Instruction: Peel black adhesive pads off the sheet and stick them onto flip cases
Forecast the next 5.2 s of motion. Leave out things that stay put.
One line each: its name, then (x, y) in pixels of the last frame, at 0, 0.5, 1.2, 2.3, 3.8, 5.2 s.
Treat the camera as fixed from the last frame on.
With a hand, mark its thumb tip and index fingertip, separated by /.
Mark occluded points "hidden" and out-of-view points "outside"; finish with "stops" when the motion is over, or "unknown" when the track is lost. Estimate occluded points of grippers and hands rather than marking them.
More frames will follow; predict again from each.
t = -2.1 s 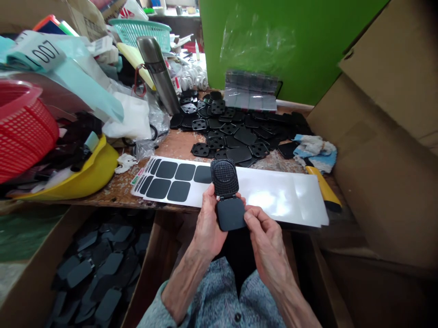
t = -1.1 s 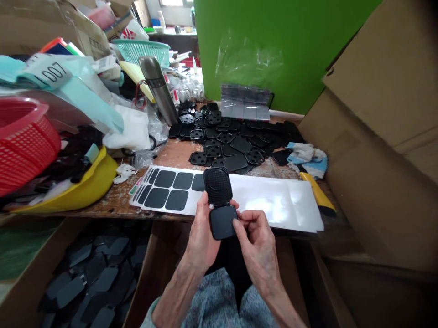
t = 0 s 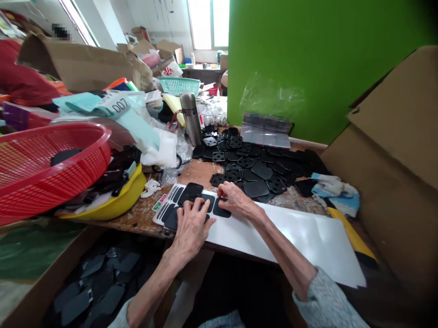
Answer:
black adhesive pad: (222, 208) (222, 208) (219, 210) (311, 222) (291, 264) (255, 267)
black hinged flip case: hidden hidden hidden (268, 180) (252, 240) (252, 245)
left hand: (211, 217)/(210, 202) (213, 217)/(211, 203) (213, 216)/(212, 202) (264, 184)/(265, 181) (238, 215)/(259, 223) (239, 220)/(261, 231)
right hand: (223, 200)/(219, 198) (221, 201)/(218, 199) (226, 206)/(219, 206) (335, 230)/(328, 231) (314, 275)/(311, 277) (277, 273)/(271, 281)

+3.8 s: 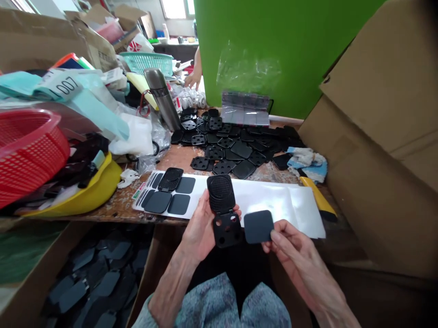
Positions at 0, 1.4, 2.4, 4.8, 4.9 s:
black adhesive pad: (259, 227) (229, 234) (228, 236) hidden hidden
black hinged flip case: (224, 212) (226, 216) (226, 217) (168, 188) (170, 187)
white backing sheet: (243, 202) (243, 202) (243, 202) (227, 201) (240, 197)
left hand: (211, 191)/(232, 196) (213, 196)/(234, 204) (211, 198)/(234, 205) (176, 186)/(168, 171) (175, 186)/(167, 171)
right hand: (275, 231)/(274, 234) (247, 236)/(242, 243) (244, 237)/(243, 246) (321, 199)/(319, 187) (332, 194)/(332, 183)

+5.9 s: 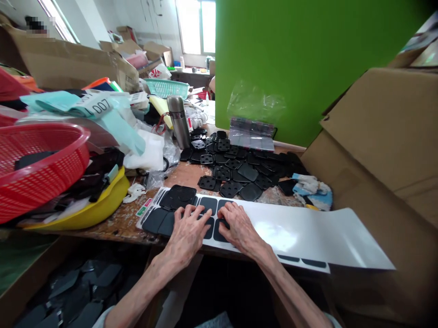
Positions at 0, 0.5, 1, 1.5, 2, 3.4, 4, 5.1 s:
black adhesive pad: (220, 231) (220, 232) (274, 223) (290, 215) (276, 191) (247, 269) (241, 267) (239, 265)
black hinged flip case: hidden hidden hidden (260, 181) (263, 221) (235, 244) stops
left hand: (207, 223)/(212, 213) (207, 222)/(213, 213) (243, 199)/(240, 196) (256, 184)/(259, 181) (255, 214)/(256, 209) (222, 219)/(245, 230) (222, 220)/(244, 232) (222, 220)/(242, 224)
right hand: (225, 224)/(220, 222) (225, 223)/(219, 223) (287, 223)/(284, 217) (304, 221)/(300, 220) (288, 196)/(281, 193) (263, 261)/(259, 270) (257, 259)/(256, 268) (254, 260)/(253, 269)

